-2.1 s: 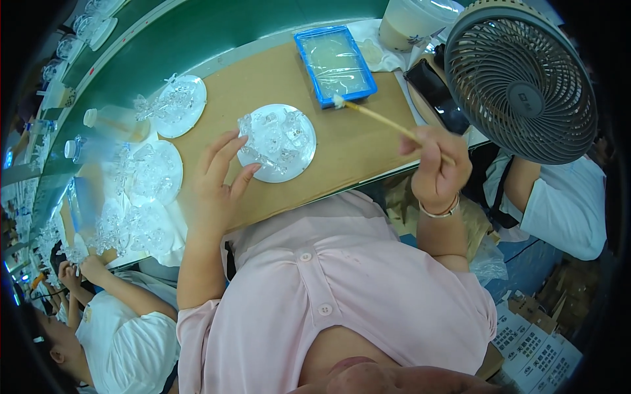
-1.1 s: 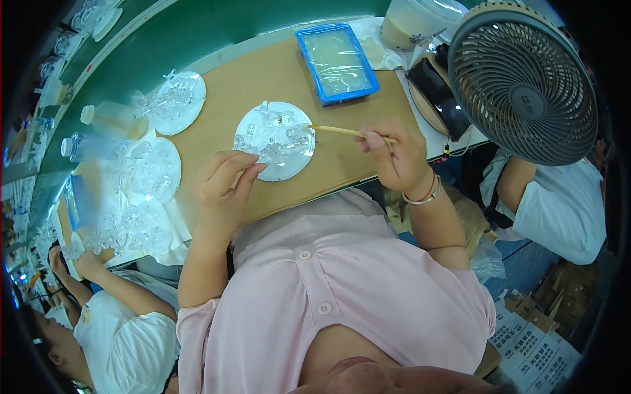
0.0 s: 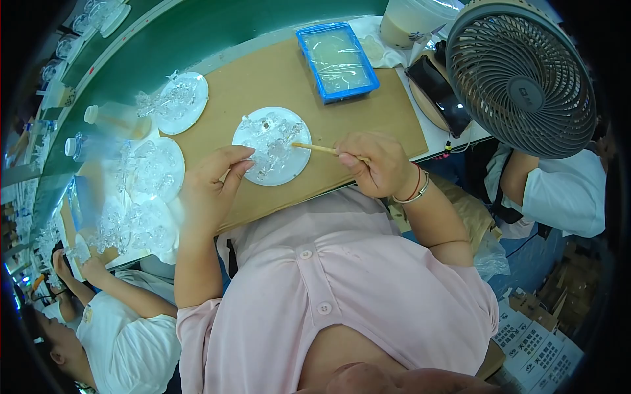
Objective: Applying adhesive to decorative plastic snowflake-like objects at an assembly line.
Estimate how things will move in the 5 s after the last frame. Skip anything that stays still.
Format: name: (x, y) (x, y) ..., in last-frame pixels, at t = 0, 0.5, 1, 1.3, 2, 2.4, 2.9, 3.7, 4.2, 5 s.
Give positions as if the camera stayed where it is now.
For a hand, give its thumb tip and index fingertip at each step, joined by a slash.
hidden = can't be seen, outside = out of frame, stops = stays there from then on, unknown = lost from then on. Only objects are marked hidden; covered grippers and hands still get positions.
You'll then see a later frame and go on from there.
wooden stick with white swab tip: (328, 151) (342, 148) (340, 138) (344, 155) (349, 172) (371, 140) (385, 139) (411, 121) (369, 85) (364, 75)
clear plastic ornament on round base: (271, 146) (273, 150) (276, 153) (279, 148) (281, 145) (277, 140) (226, 6) outside stops
clear plastic ornament on round base: (178, 102) (178, 102) (178, 102) (178, 102) (178, 102) (178, 102) (178, 102) (198, 87) (285, 144) (292, 151)
left hand: (245, 165)/(248, 149) (268, 177)/(264, 169) (272, 180)/(270, 173) (288, 170)/(284, 164) (291, 169)/(294, 159) (283, 156)/(283, 147) (222, 4)/outside (160, 81)/(164, 75) (246, 145)/(240, 119) (247, 149)/(244, 134)
right hand: (344, 153)/(344, 153) (359, 159)/(359, 161) (359, 140)/(358, 140) (360, 169)/(363, 169) (364, 174)/(366, 174) (396, 150)/(392, 146) (427, 157)/(422, 143) (439, 139)/(444, 132) (389, 80)/(391, 80) (373, 66)/(382, 68)

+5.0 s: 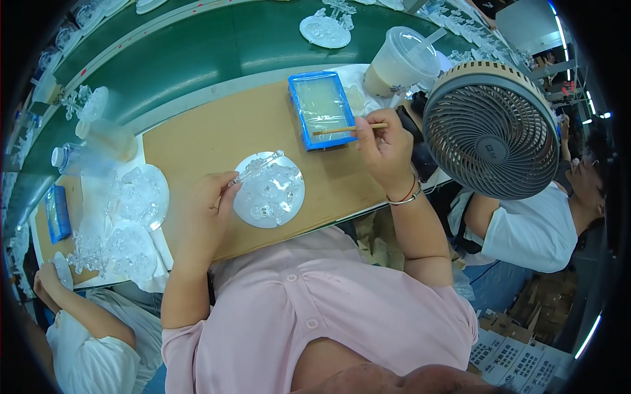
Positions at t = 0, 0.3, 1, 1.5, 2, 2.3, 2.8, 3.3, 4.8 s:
wooden stick with white swab tip: (347, 129) (354, 127) (378, 142) (349, 223) (305, 203) (310, 203) (281, 206) (275, 190) (332, 191)
clear plastic ornament on round base: (268, 189) (258, 198) (276, 192) (273, 189) (274, 188) (278, 187) (286, 185) (285, 187) (263, 196)
left hand: (234, 190)/(232, 176) (221, 193)/(221, 182) (250, 185)/(247, 175) (242, 188)/(236, 174) (239, 186)/(236, 176) (243, 183)/(237, 180) (249, 184)/(243, 181) (249, 184)/(245, 178) (237, 181)/(235, 176)
right hand: (357, 121)/(364, 123) (363, 117)/(370, 120) (401, 138)/(404, 140) (367, 224)/(370, 230) (313, 220)/(320, 219) (320, 205)/(324, 202) (296, 217)/(298, 213) (283, 194)/(282, 188) (341, 191)/(346, 187)

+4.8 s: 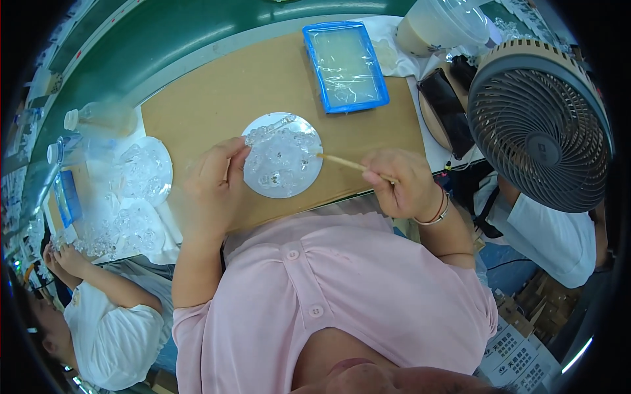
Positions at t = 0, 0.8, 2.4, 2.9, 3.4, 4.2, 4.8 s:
wooden stick with white swab tip: (354, 165) (340, 190) (356, 165) (347, 188) (319, 180) (357, 179) (347, 185)
left hand: (243, 150)/(239, 145) (235, 154)/(227, 147) (275, 195)/(232, 157) (293, 191)/(233, 154) (280, 182)/(242, 154) (244, 170)/(237, 150) (268, 191)/(259, 184)
right hand: (365, 166)/(371, 162) (350, 197)/(357, 195) (377, 170)/(375, 168) (366, 196)/(368, 197) (350, 204)/(349, 206) (369, 184)/(374, 180) (357, 188)/(362, 185)

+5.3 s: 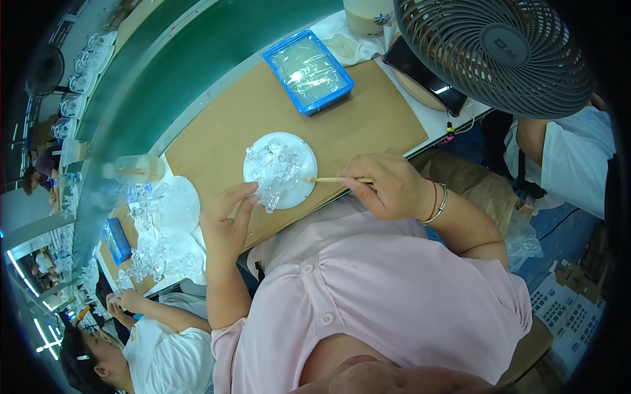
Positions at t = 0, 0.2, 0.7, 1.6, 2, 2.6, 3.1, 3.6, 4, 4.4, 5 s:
wooden stick with white swab tip: (337, 179) (362, 132) (337, 90) (319, 131) (331, 142) (342, 87) (337, 156) (342, 139) (343, 161) (343, 165) (339, 150)
clear plastic ornament on round base: (279, 170) (282, 167) (279, 159) (280, 159) (281, 156) (284, 152) (281, 154) (283, 156) stops
left hand: (253, 197)/(249, 183) (258, 195)/(256, 187) (264, 189)/(261, 181) (269, 190)/(263, 182) (273, 187)/(267, 180) (281, 183)/(275, 176) (282, 183)/(275, 174) (288, 181)/(281, 174) stops
right hand: (350, 174)/(352, 169) (374, 133)/(374, 128) (344, 80)/(348, 79) (326, 130)/(332, 127) (342, 131)/(346, 129) (356, 79)/(358, 80) (348, 149)/(349, 144) (353, 138)/(355, 137) (355, 156)/(354, 154) (353, 169)/(355, 166) (348, 147)/(351, 142)

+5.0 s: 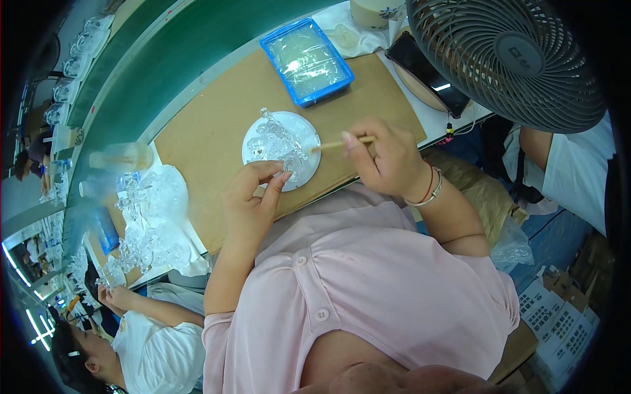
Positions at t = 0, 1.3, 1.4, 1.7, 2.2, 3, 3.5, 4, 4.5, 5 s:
wooden stick with white swab tip: (337, 145) (363, 128) (361, 128) (362, 138) (344, 74) (337, 73) (370, 76) (350, 170) (315, 170) (307, 166)
clear plastic ornament on round base: (281, 150) (171, 39) stops
clear plastic ornament on round base: (163, 193) (163, 193) (163, 193) (158, 178) (258, 155) (281, 154) (285, 155) stops
left hand: (286, 174)/(278, 167) (224, 138)/(215, 128) (151, 173)/(140, 163) (132, 188)/(127, 183) (233, 134)/(221, 116) (248, 153)/(243, 145) (251, 152)/(248, 142) (253, 153)/(248, 140) (254, 151)/(250, 142) (256, 149)/(253, 140)
right hand: (347, 142)/(350, 137) (401, 130)/(399, 120) (393, 129)/(394, 122) (399, 139)/(399, 132) (360, 64)/(364, 64) (350, 63)/(358, 60) (398, 65)/(403, 65) (373, 161)/(376, 158) (332, 182)/(337, 178) (323, 169)/(328, 165)

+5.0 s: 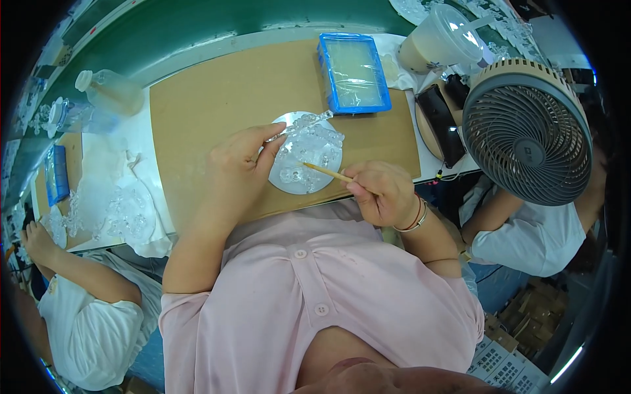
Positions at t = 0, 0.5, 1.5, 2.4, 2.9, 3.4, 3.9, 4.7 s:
wooden stick with white swab tip: (335, 174) (316, 180) (360, 149) (381, 172) (375, 179) (377, 178) (374, 181) (364, 162)
clear plastic ornament on round base: (305, 153) (298, 154) (308, 151) (334, 148) (337, 148) (341, 151) (356, 159) (339, 156)
left hand: (280, 139)/(280, 128) (281, 139)/(280, 129) (275, 139)/(276, 130) (267, 140)/(264, 129) (265, 141)/(256, 130) (259, 144)/(250, 117) (265, 130)/(285, 103) (260, 183)/(259, 112)
right hand: (348, 182)/(357, 181) (325, 201)/(335, 201) (375, 152)/(377, 148) (395, 174)/(398, 172) (385, 187)/(391, 185) (388, 182)/(393, 179) (384, 182)/(389, 181) (370, 170)/(377, 168)

